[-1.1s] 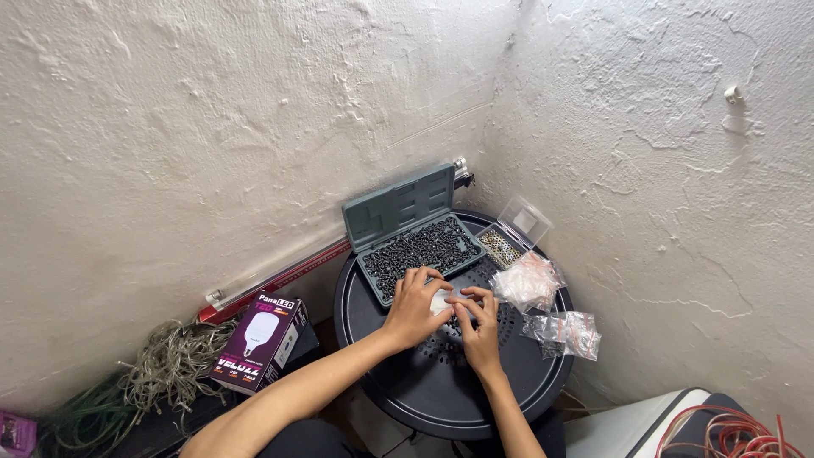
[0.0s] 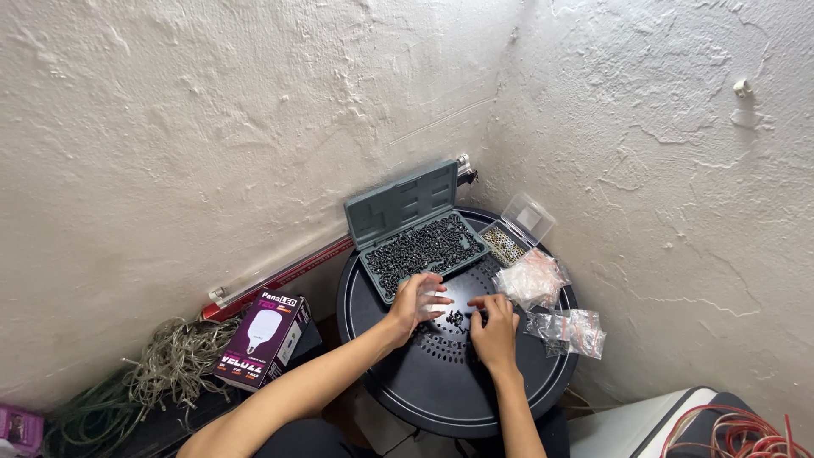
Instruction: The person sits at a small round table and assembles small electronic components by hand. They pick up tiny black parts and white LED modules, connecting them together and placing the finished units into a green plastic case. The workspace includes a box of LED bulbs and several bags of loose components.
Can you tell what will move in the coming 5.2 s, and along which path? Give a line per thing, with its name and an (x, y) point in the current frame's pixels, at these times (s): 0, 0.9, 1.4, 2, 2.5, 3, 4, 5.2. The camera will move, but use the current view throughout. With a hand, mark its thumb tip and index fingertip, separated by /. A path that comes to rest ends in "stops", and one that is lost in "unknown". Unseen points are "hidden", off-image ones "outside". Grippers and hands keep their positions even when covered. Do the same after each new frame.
small clear plastic bag: (427, 300) (431, 300) (444, 310) (426, 297) (430, 300) (441, 319) (429, 311) (432, 311)
left hand: (426, 271)/(441, 279) (437, 282)/(444, 277) (456, 321)/(458, 297) (421, 268)/(440, 273) (430, 274)/(446, 281) (454, 299)/(461, 309) (429, 282)/(450, 289) (441, 291)/(448, 286)
right hand: (476, 314)/(469, 309) (469, 318)/(471, 318) (460, 310)/(460, 309) (454, 314)/(450, 306) (459, 304)/(460, 305) (467, 299)/(461, 295) (473, 328)/(473, 325) (464, 316)/(463, 313)

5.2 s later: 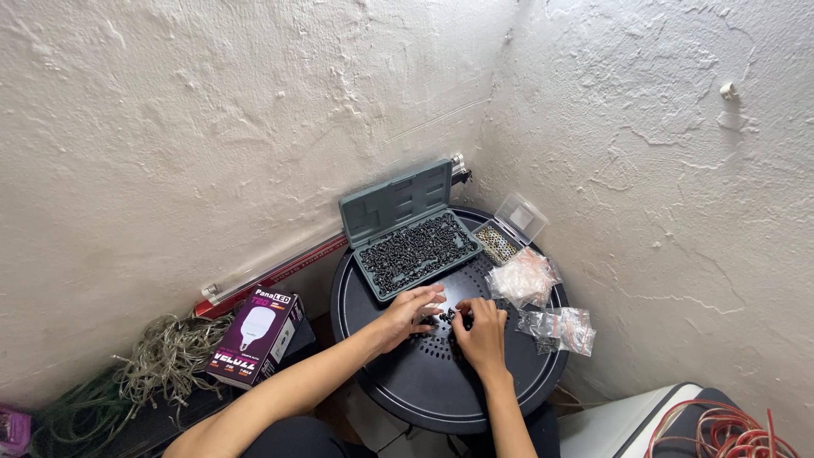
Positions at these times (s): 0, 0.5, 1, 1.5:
left hand: (435, 291)/(442, 286) (435, 292)/(441, 289) (435, 291)/(442, 290) (449, 311)/(449, 305)

